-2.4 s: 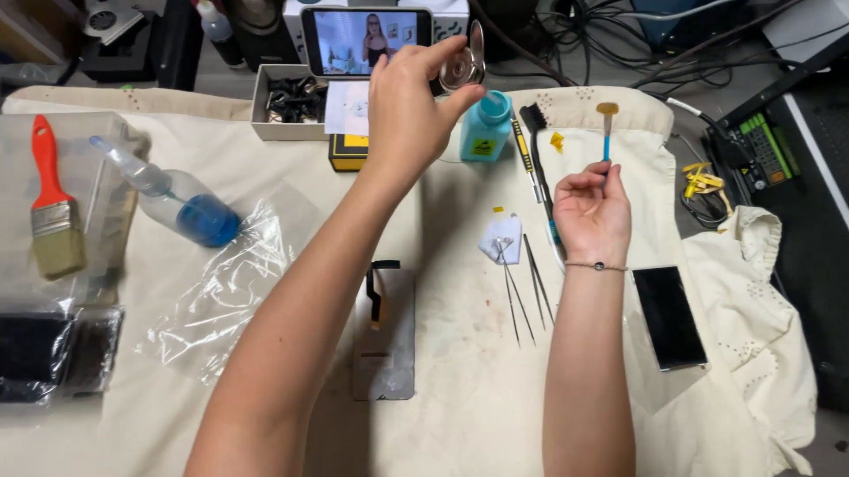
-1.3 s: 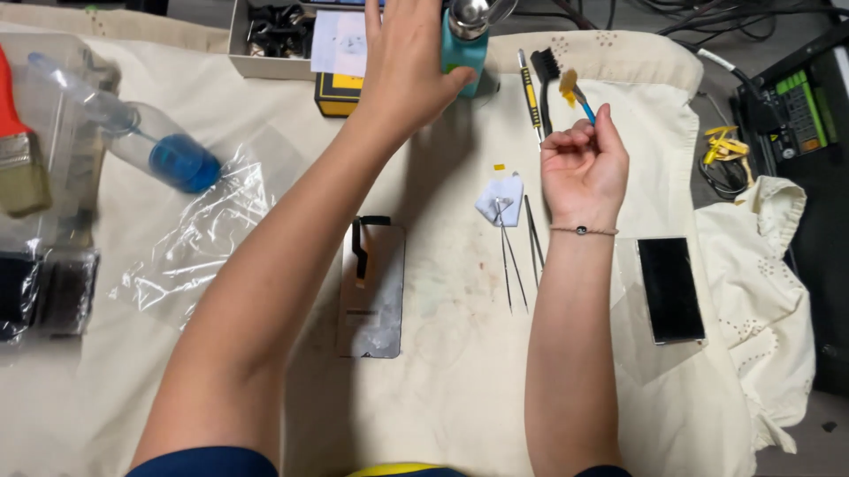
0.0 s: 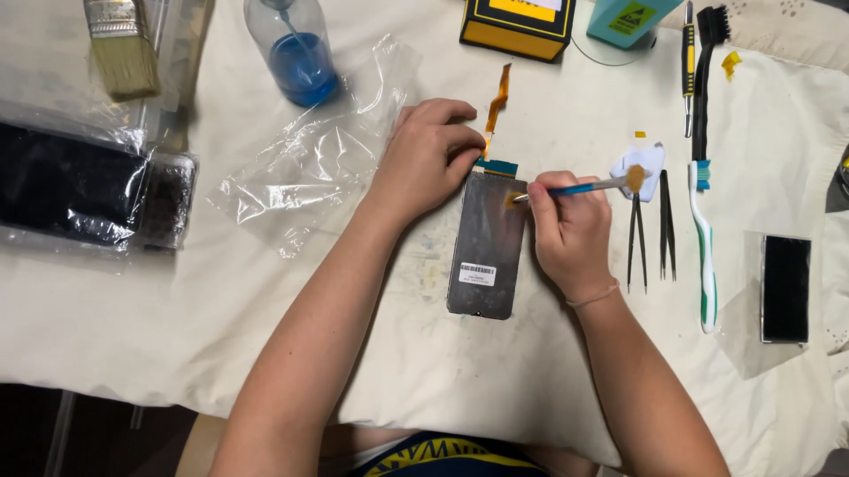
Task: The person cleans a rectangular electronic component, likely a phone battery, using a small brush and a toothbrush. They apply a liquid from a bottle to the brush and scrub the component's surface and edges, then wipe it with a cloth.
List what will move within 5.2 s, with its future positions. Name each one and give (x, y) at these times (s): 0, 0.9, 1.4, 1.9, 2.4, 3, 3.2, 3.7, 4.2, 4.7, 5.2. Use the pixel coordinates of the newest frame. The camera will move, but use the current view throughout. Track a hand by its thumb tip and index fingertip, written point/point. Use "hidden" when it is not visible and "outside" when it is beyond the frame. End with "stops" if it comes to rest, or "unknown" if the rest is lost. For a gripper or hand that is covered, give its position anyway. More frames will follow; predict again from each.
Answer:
small blue double-ended brush: (574, 189) (583, 175) (554, 176) (549, 190) (542, 203) (538, 211) (547, 223) (541, 224) (570, 215) (582, 218) (590, 245)
right hand: (535, 180)/(530, 192) (540, 169)/(528, 181) (512, 170)/(502, 179) (508, 174)/(498, 184) (498, 192)/(490, 202) (497, 199)/(488, 214) (506, 209)/(499, 220) (500, 221)/(492, 236) (523, 211)/(511, 227) (539, 214)/(522, 231) (546, 230)/(529, 239)

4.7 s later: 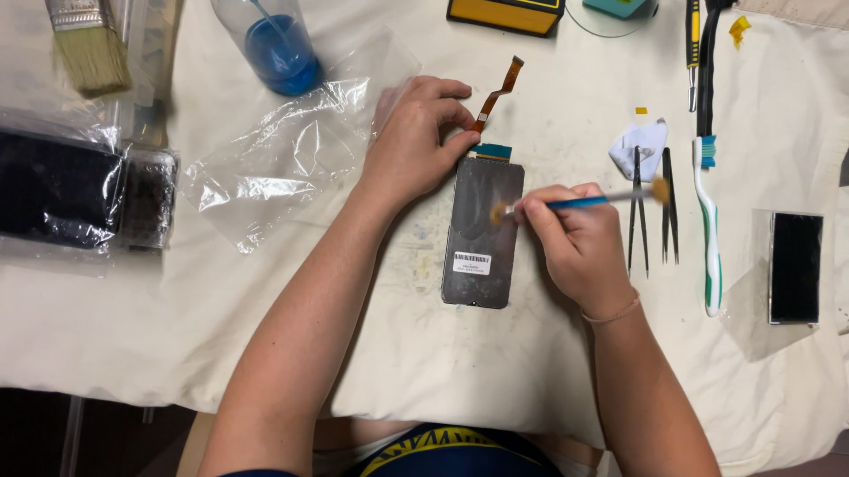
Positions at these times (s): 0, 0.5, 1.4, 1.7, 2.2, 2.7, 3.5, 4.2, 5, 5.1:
small blue double-ended brush: (580, 201) (589, 229) (539, 243) (528, 251) (519, 266) (543, 252) (552, 273) (537, 276) (521, 284) (531, 285)
right hand: (534, 199)/(517, 216) (542, 215)/(525, 225) (492, 234)/(487, 243) (483, 239)/(480, 245) (473, 254)/(470, 262) (500, 243)/(492, 256) (509, 276)/(497, 284) (505, 290)/(501, 299) (486, 287)/(479, 296) (486, 278)/(481, 279)

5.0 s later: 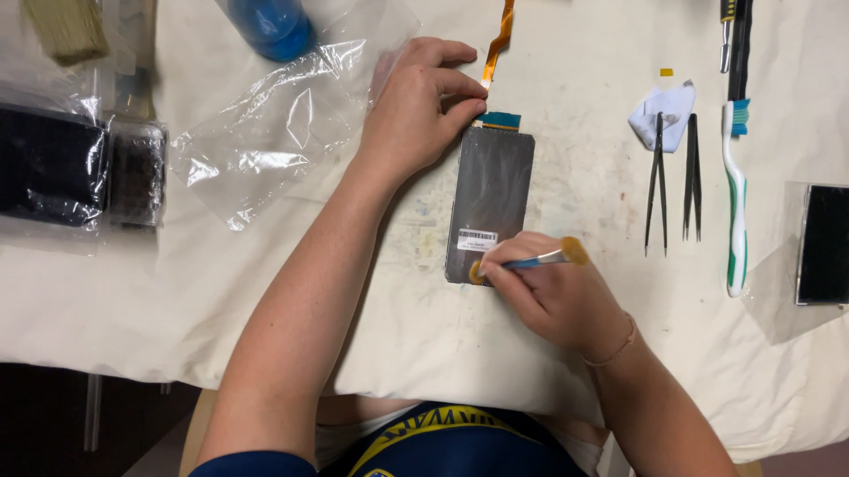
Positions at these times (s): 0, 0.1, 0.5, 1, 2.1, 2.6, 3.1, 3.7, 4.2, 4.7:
small blue double-ended brush: (527, 262) (538, 264) (509, 271) (532, 258) (531, 259) (519, 252) (552, 119) (631, 124) (605, 176) (592, 284)
right hand: (489, 266)/(482, 275) (489, 256)/(484, 257) (472, 278)/(465, 282) (483, 250)/(473, 247) (483, 263)/(478, 263) (472, 261)/(465, 270) (496, 121)/(485, 139) (576, 119)/(560, 135) (559, 166)/(543, 181) (542, 267)/(527, 278)

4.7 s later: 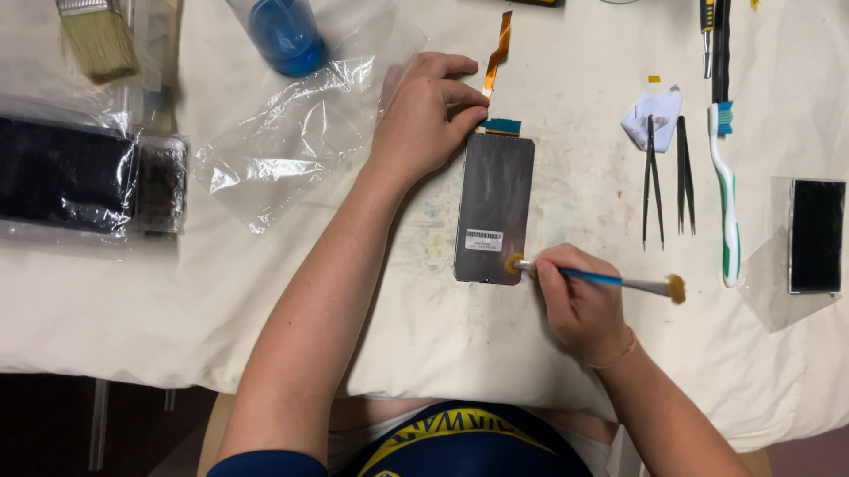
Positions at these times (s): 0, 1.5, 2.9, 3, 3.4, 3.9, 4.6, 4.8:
small blue double-ended brush: (594, 277) (623, 239) (625, 214) stops
gray phone display panel with flex cable: (495, 209) (496, 212) (535, 119) stops
white and green toothbrush: (726, 195) (726, 195) (513, 170) (506, 173) (498, 174) (524, 174) (523, 209) (613, 148)
left hand: (484, 111)/(486, 109) (477, 134)/(512, 124) (491, 222)/(477, 180) (494, 225)/(478, 179) (497, 221)/(478, 175) (499, 220)/(480, 175) (496, 216)/(477, 177) (492, 218)/(473, 183)
right hand: (547, 260)/(533, 272) (576, 246)/(563, 260) (534, 211)/(507, 167) (528, 212)/(500, 173) (528, 216)/(495, 175) (548, 221)/(519, 175) (561, 265)/(524, 212) (631, 205)/(612, 153)

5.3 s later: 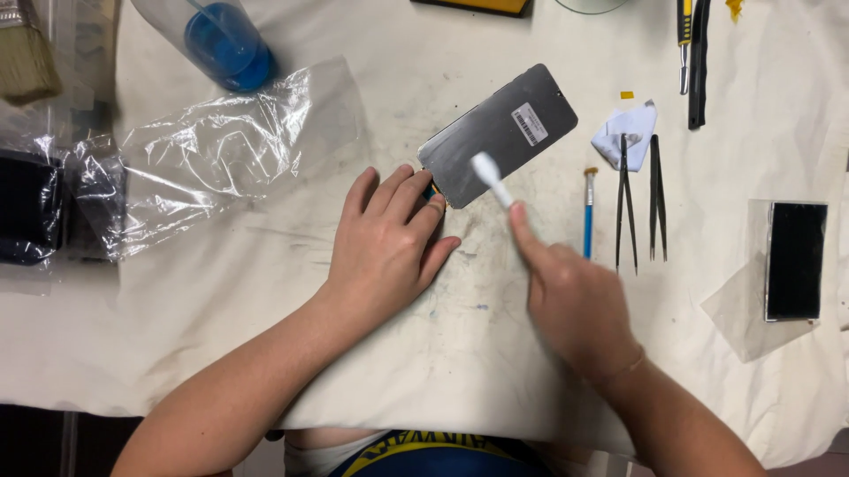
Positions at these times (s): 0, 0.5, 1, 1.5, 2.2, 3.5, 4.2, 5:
white and green toothbrush: (512, 208) (506, 196) (526, 157) (517, 142) (558, 136) (558, 129) (512, 183) (563, 183)
right hand: (537, 257)/(512, 208) (533, 243)/(507, 197) (544, 206)/(521, 156) (542, 187)/(512, 147) (576, 190)/(551, 138) (567, 187)/(550, 131) (543, 237)/(508, 190) (571, 232)/(560, 186)

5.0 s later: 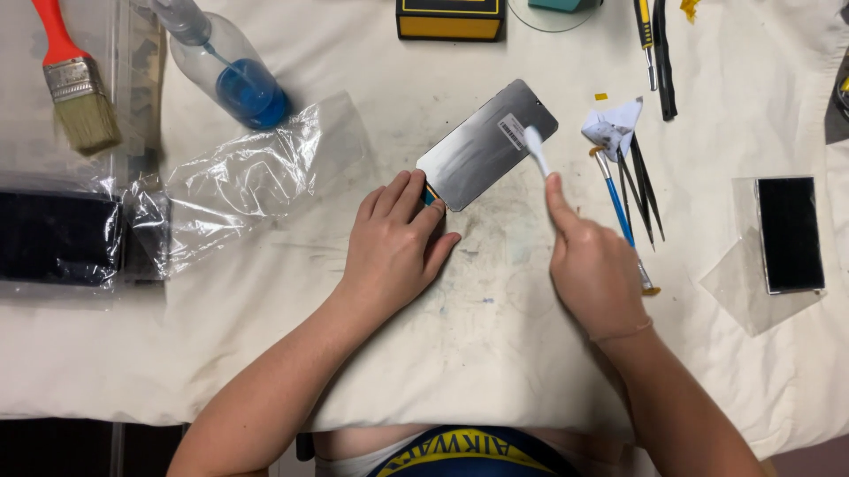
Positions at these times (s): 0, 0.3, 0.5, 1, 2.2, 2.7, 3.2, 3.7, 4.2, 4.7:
small blue double-ended brush: (622, 220) (622, 220) (622, 220) (629, 223) (454, 148) (479, 157) (473, 145) (471, 160) (480, 149) (481, 129)
gray phone display panel with flex cable: (487, 144) (490, 144) (485, 150) (475, 159) (483, 150) (477, 149) stops
white and green toothbrush: (549, 178) (510, 224) (690, 200) (672, 208) stops
left hand: (456, 232)/(441, 203) (449, 227)/(440, 205) (441, 223)/(432, 217) (445, 237)/(421, 227) (473, 290)/(426, 208) (472, 276)/(427, 206) stops
right hand: (564, 223)/(550, 182) (531, 270)/(509, 226) (684, 242)/(697, 224) (644, 262)/(650, 286) (413, 168)/(409, 169) (436, 160)/(421, 163) (436, 168)/(429, 183) (423, 166)/(414, 178) (436, 156)/(426, 170) (443, 153)/(436, 166)

